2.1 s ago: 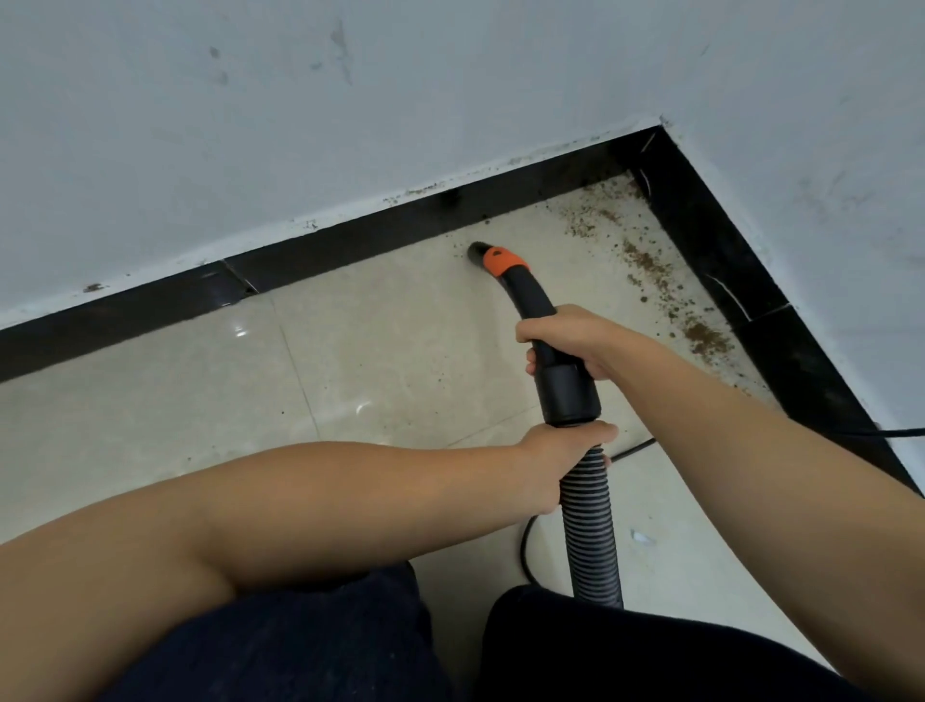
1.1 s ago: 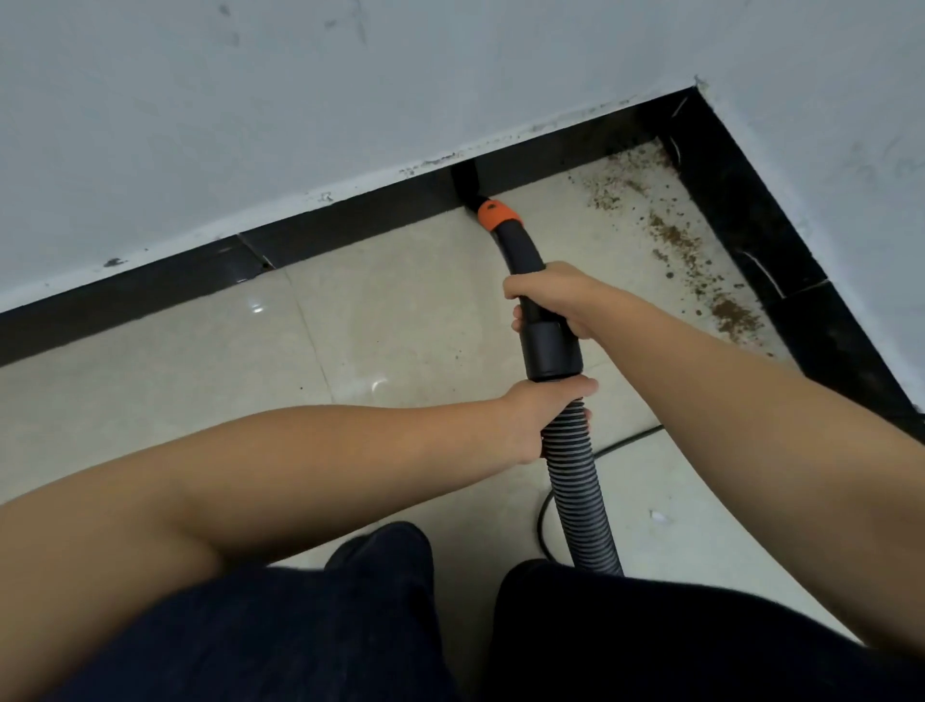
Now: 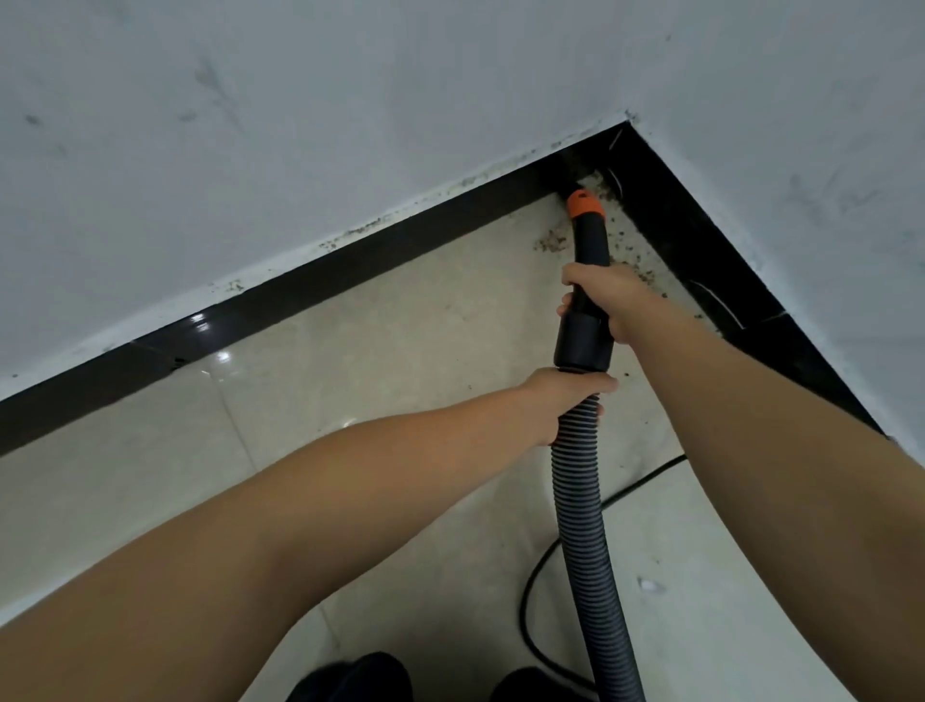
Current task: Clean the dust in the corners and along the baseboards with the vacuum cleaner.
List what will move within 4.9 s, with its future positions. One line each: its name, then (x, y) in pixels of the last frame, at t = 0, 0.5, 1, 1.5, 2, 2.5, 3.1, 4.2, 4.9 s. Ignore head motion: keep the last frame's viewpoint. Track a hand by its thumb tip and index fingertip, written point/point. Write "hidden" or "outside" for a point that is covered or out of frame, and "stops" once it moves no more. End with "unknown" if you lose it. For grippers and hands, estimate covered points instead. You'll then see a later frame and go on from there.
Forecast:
vacuum hose with black and orange nozzle: (582, 344) (543, 397) (586, 324) (619, 348) (620, 353) (629, 416) (622, 373) (542, 365) (504, 445)
left hand: (618, 390)/(601, 394) (589, 445)/(575, 452) (615, 366)/(598, 370) (649, 395)/(634, 396) (651, 401)/(633, 403) (682, 476)/(661, 475) (669, 423)/(650, 427) (591, 424)/(573, 432) (519, 520)/(506, 517)
right hand: (557, 284)/(569, 282) (505, 335)/(515, 332) (566, 265)/(575, 266) (599, 288)/(608, 286) (598, 293)/(606, 294) (579, 355)/(586, 354) (578, 314)/(585, 311) (500, 314)/(504, 313) (521, 364)/(534, 368)

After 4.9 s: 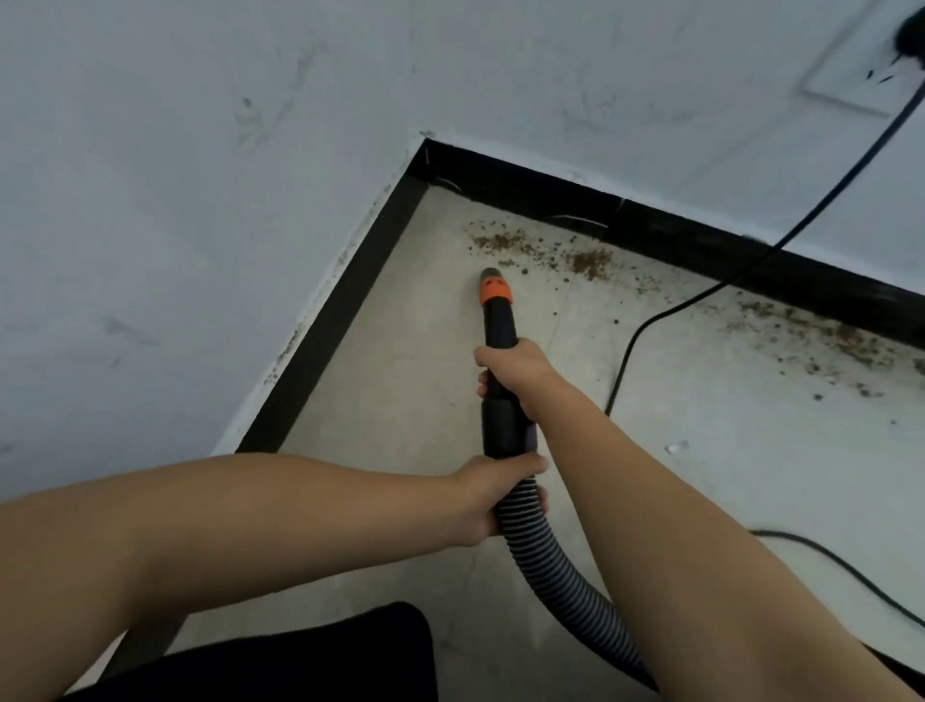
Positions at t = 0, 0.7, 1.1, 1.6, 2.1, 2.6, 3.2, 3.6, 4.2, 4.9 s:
vacuum hose with black and orange nozzle: (506, 427) (485, 389) (554, 400) (478, 361) (539, 373) (483, 340) (526, 345) (518, 338) (566, 373) (560, 457)
left hand: (553, 470)/(544, 476) (526, 431)/(516, 435) (581, 445)/(570, 446) (516, 398)/(507, 403) (567, 413)/(555, 416) (518, 373)/(509, 378) (558, 380)/(551, 383) (554, 369)/(546, 375) (606, 413)/(595, 417) (592, 514)/(580, 513)
right hand: (476, 362)/(487, 358) (457, 328)/(466, 327) (537, 337)/(544, 337) (450, 302)/(459, 302) (522, 312)/(531, 313) (459, 282)/(466, 280) (507, 286)/(516, 284) (494, 279)/(503, 277) (538, 313)/(546, 311) (539, 386)/(546, 385)

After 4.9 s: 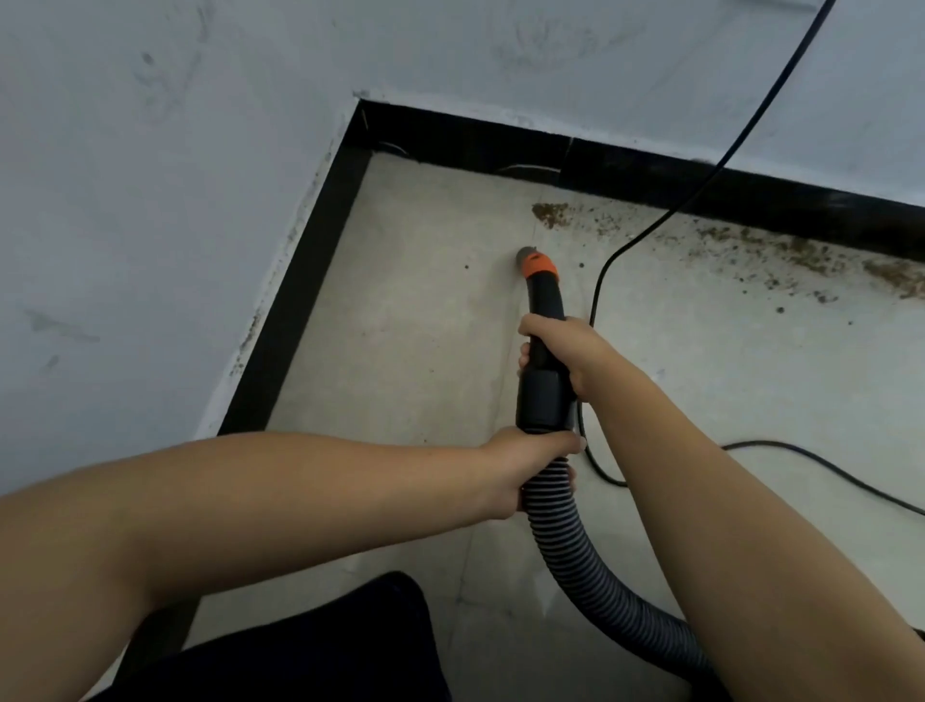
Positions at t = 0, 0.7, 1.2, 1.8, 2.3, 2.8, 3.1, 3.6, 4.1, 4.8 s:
vacuum hose with black and orange nozzle: (545, 401) (578, 408) (575, 367) (592, 360) (617, 354) (565, 342) (560, 331) (584, 333) (631, 325) (532, 312)
left hand: (582, 449)/(571, 450) (609, 458)/(598, 459) (613, 407)/(600, 412) (633, 401)/(622, 406) (649, 399)/(636, 400) (605, 379)/(595, 383) (593, 369)/(584, 374) (621, 370)/(610, 375) (659, 361)/(645, 363) (564, 341)/(554, 346)
right hand: (514, 335)/(521, 334) (559, 341)/(570, 339) (549, 301)/(559, 299) (562, 295)/(569, 292) (602, 289)/(611, 291) (533, 278)/(542, 278) (541, 269)/(550, 268) (558, 271)/(566, 270) (615, 263)/(624, 266) (505, 250)/(514, 246)

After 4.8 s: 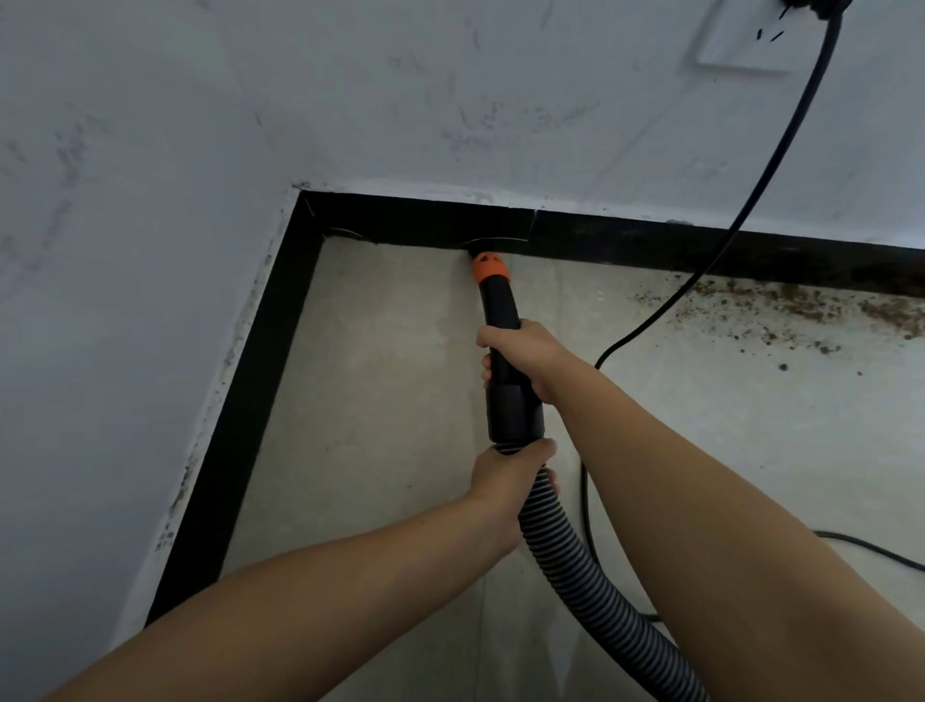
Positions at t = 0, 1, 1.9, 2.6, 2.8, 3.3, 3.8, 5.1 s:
vacuum hose with black and orange nozzle: (515, 414) (789, 628) (793, 575) (833, 568) (832, 555) (782, 517) (859, 509) (746, 488)
left hand: (555, 448)/(545, 451) (869, 695)/(846, 694) (856, 644)/(835, 643) (897, 646)/(863, 632) (894, 633)/(860, 621) (850, 595)/(822, 591) (920, 583)/(898, 579) (801, 545)/(781, 543)
right hand: (476, 346)/(486, 339) (699, 489)/(708, 482) (742, 486)/(749, 491) (792, 471)/(796, 472) (794, 462)/(801, 462) (738, 433)/(746, 435) (819, 423)/(824, 426) (704, 405)/(714, 403)

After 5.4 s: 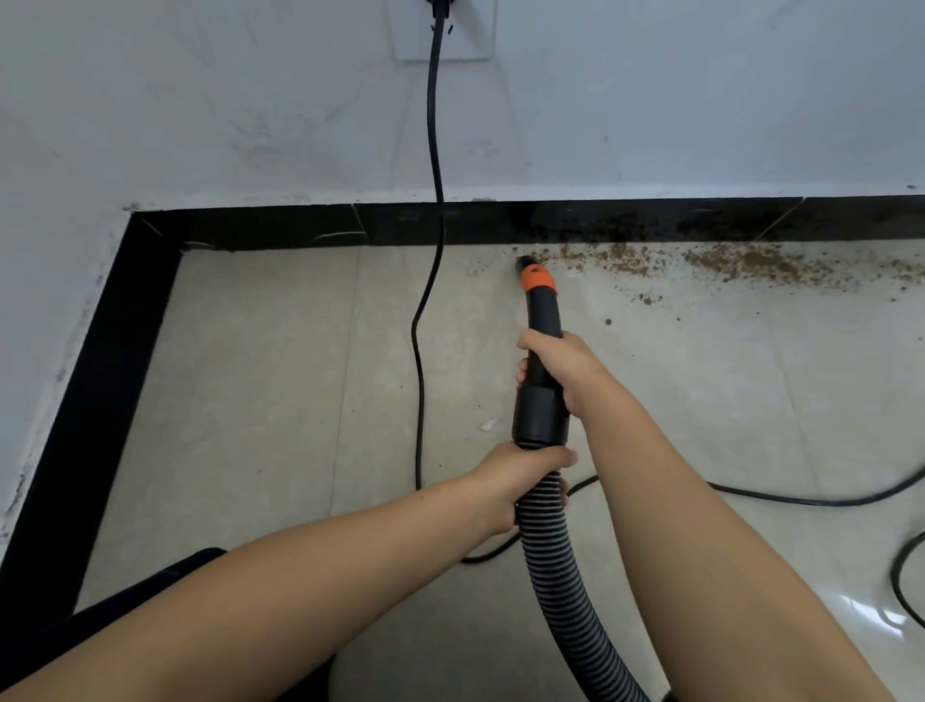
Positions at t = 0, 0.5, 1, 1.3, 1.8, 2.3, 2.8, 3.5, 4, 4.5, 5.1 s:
vacuum hose with black and orange nozzle: (541, 415) (518, 405) (578, 390) (570, 390) (578, 384) (516, 392) (492, 399) (677, 520) (699, 532) (675, 478) (669, 447)
left hand: (576, 461)/(564, 459) (554, 449)/(543, 448) (609, 434)/(594, 434) (602, 433)/(588, 433) (612, 425)/(598, 425) (554, 428)/(543, 429) (535, 431)/(527, 433) (725, 586)/(704, 578) (748, 603)/(725, 594) (719, 535)/(703, 530) (711, 499)/(695, 495)
right hand: (515, 348)/(523, 347) (496, 339)/(505, 337) (557, 325)/(566, 326) (547, 325)/(555, 326) (556, 321)/(565, 321) (489, 330)/(497, 325) (452, 339)/(459, 335) (633, 434)/(642, 435) (659, 443)/(666, 443) (644, 399)/(654, 398) (638, 373)/(647, 373)

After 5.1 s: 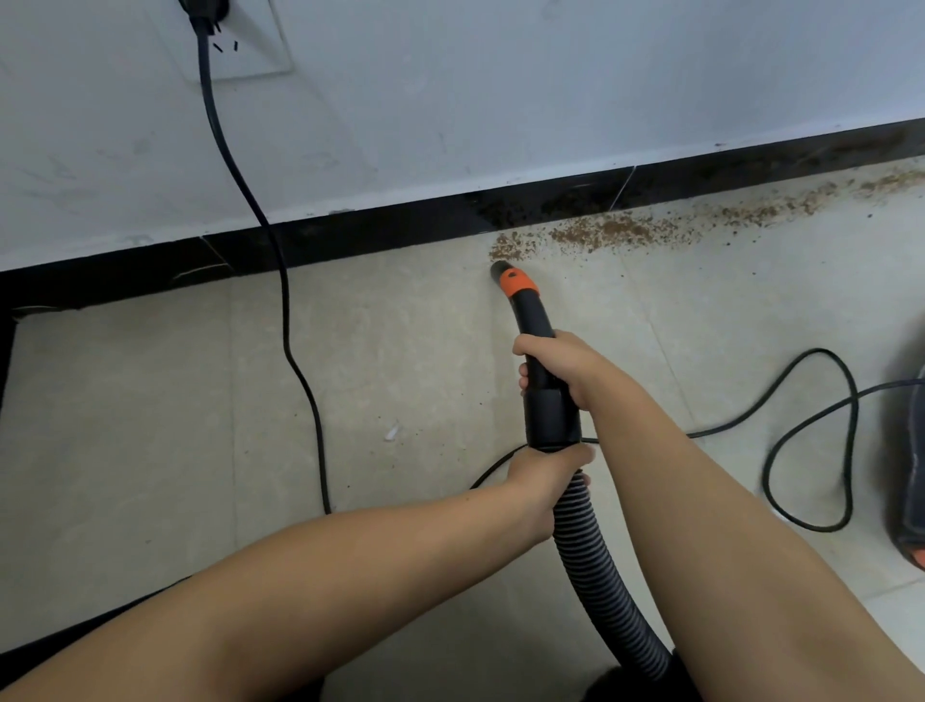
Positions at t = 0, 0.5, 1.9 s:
vacuum hose with black and orange nozzle: (552, 417) (595, 386) (538, 379)
left hand: (594, 455)/(585, 455) (632, 426)/(620, 426) (579, 413)/(568, 417)
right hand: (513, 354)/(522, 351) (560, 326)/(569, 326) (502, 319)/(509, 316)

